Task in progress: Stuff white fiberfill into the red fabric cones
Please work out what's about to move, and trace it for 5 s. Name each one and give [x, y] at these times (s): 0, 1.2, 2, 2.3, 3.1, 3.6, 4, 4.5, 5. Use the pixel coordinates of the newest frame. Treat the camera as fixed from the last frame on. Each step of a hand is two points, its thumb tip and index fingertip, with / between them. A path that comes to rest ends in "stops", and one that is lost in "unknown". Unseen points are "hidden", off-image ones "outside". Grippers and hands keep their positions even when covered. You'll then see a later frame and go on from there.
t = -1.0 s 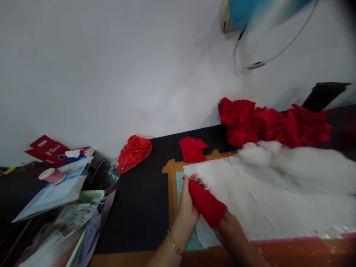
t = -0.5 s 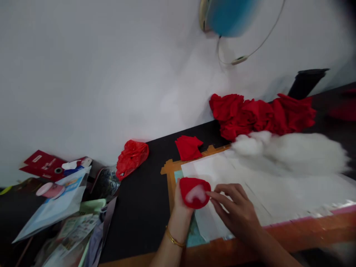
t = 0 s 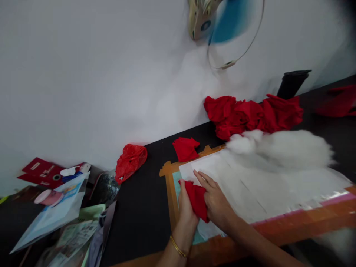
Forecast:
red fabric cone: [196, 199] [192, 191] [195, 190] [193, 192] [193, 195] [197, 193] [203, 186] stops
left hand: [183, 178]/[192, 183] [183, 179]/[190, 182] [183, 181]/[191, 181] [186, 183]/[194, 183] [194, 189]/[197, 187] [189, 184]/[195, 183] [195, 188]/[189, 183] [197, 190]/[193, 183] [199, 195]/[193, 181]
right hand: [202, 197]/[197, 198] [205, 189]/[201, 188] [206, 184]/[203, 182] [203, 191]/[203, 194] [202, 200]/[202, 203] [211, 190]/[209, 177] [211, 186]/[207, 182] [213, 188]/[208, 178] [214, 191]/[209, 178]

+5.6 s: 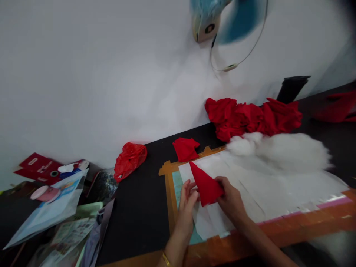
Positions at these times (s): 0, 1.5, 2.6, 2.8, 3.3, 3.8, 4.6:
red fabric cone: [206, 186] [201, 188] [200, 189] [200, 189] [211, 184] [197, 184] [203, 186]
left hand: [198, 190]/[193, 180] [195, 178]/[197, 178] [200, 184]/[202, 180] [202, 187]/[202, 183] [194, 183]/[194, 177] [188, 172]/[192, 173] [200, 179]/[199, 178]
right hand: [217, 194]/[212, 183] [216, 187]/[209, 180] [210, 193]/[201, 186] [213, 195]/[203, 188] [214, 188]/[210, 182] [214, 197]/[214, 187] [209, 205]/[206, 192]

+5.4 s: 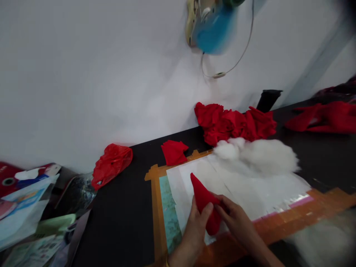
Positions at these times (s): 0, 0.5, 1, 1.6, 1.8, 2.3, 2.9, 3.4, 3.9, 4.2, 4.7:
red fabric cone: hidden hidden hidden [187, 178] [185, 179] [194, 180] [185, 177] [185, 177] [185, 177] [183, 178] [190, 180]
small white fiberfill tuft: hidden hidden hidden hidden hidden hidden [224, 171] [199, 173] [203, 207] [228, 208] [222, 187]
white fiberfill clump: [226, 151] [226, 151] [226, 151] [226, 151] [226, 151] [222, 154] [234, 161] stops
left hand: [210, 203]/[206, 191] [182, 173]/[183, 169] [172, 152]/[174, 150] [187, 195]/[189, 181] [181, 190]/[182, 180] [192, 175]/[195, 175] [215, 171]/[219, 166] [205, 174]/[203, 177] [212, 208]/[211, 203] [189, 203]/[190, 186] [187, 173]/[190, 178]

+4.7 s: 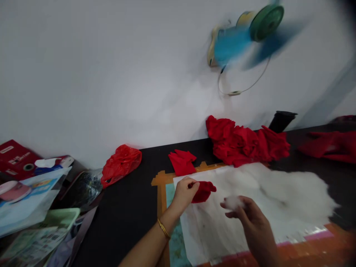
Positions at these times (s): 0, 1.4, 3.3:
red fabric cone: [202, 191] [201, 207] [220, 242]
left hand: [197, 183]/[200, 188] [190, 188]/[180, 177] [210, 219]/[205, 208]
right hand: [233, 203]/[232, 199] [201, 202]/[197, 201] [203, 247]/[200, 232]

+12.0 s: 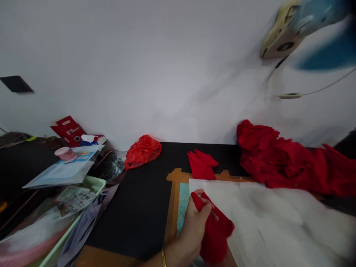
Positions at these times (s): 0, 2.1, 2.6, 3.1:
red fabric cone: [212, 236] [205, 236] [218, 220] [218, 220]
white fiberfill clump: [273, 206] [273, 206] [278, 202] [258, 195]
left hand: [212, 203]/[205, 194] [197, 197]/[200, 201] [195, 187]/[186, 174] [254, 207]/[255, 185]

